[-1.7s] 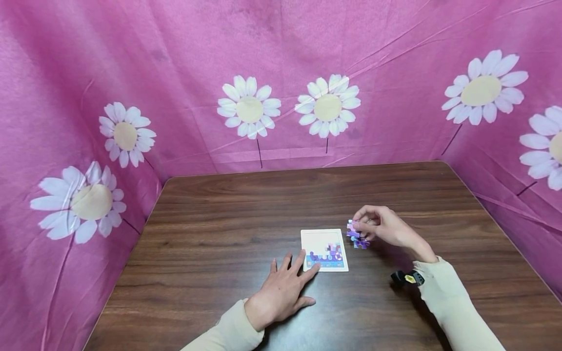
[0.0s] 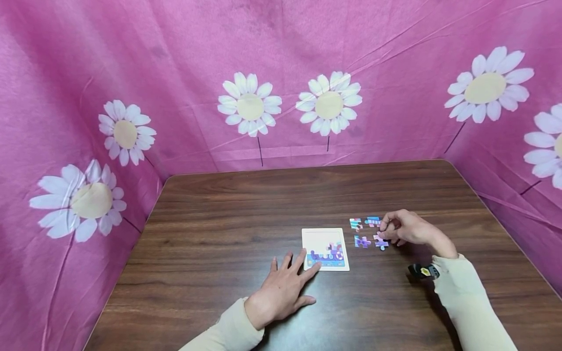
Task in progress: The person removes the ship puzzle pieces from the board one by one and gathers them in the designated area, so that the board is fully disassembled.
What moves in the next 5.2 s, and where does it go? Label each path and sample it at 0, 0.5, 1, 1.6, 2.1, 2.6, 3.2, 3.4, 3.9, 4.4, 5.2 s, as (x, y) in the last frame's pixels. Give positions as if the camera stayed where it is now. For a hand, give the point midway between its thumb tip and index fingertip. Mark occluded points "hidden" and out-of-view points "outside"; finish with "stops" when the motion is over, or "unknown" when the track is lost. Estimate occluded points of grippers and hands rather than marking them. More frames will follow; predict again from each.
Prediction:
right hand: (389, 237) (388, 235) (375, 223) (360, 228) (348, 238) (343, 245) (340, 248) stops

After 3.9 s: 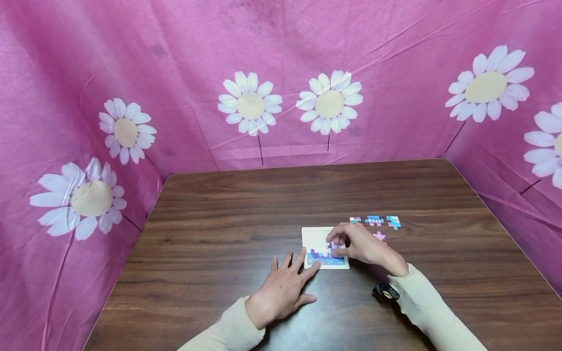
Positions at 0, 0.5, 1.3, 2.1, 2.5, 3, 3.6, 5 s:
purple and pink edge puzzle piece: (335, 247) (335, 246) (336, 245) (338, 242) (352, 230) (375, 220) (396, 228) (401, 240)
right hand: (337, 250) (340, 249) (339, 247) (345, 241) (358, 232) (379, 220) (401, 229) (405, 235)

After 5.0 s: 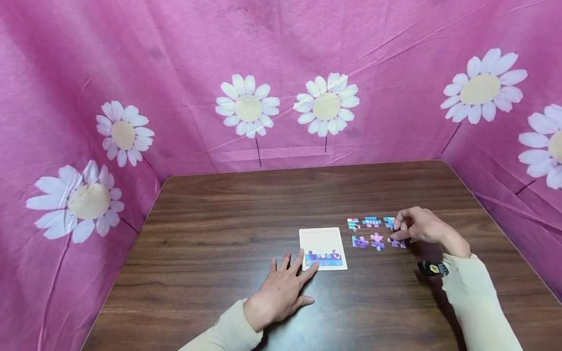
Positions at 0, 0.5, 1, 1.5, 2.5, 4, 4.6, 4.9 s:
right hand: (402, 236) (376, 229) (354, 236) (343, 240) (323, 250) stops

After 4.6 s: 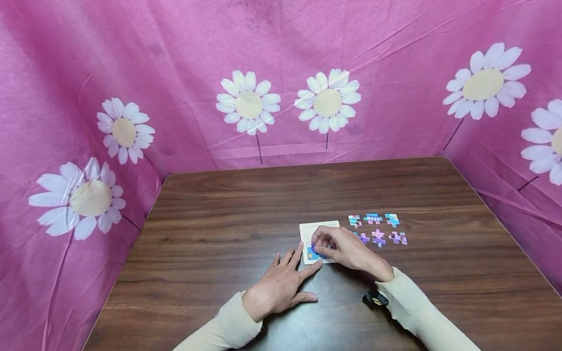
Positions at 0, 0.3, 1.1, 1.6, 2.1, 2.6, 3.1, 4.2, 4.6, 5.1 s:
blue corner puzzle piece with orange spot: (313, 252) (315, 251) (326, 240) (343, 237) (356, 246) (359, 250) (360, 254) stops
right hand: (320, 249) (322, 248) (335, 236) (352, 234) (365, 242) (370, 244) (367, 248) (367, 249) (365, 247) (356, 242)

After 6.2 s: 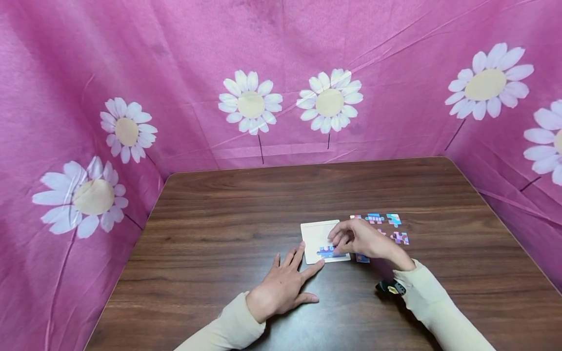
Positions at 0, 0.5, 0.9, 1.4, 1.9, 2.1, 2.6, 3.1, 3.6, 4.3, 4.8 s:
blue and purple edge puzzle piece: (327, 252) (327, 252) (326, 252) (326, 252) (326, 252) (325, 252) (325, 252) (331, 248) (344, 245) (371, 251) (380, 254)
right hand: (339, 249) (334, 253) (335, 255) (336, 255) (336, 255) (335, 253) (335, 251) (341, 246) (353, 245) (383, 250) (392, 253)

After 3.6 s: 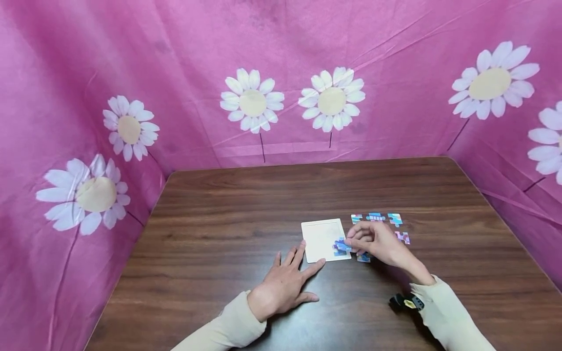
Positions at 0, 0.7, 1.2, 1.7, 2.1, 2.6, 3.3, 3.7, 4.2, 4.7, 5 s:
blue and purple edge puzzle piece: (344, 245) (372, 251) (381, 254) (384, 256) stops
right hand: (354, 244) (384, 250) (392, 253) (395, 256) (395, 256) (389, 247) (362, 243) (351, 244) (346, 245) (343, 248) (339, 249)

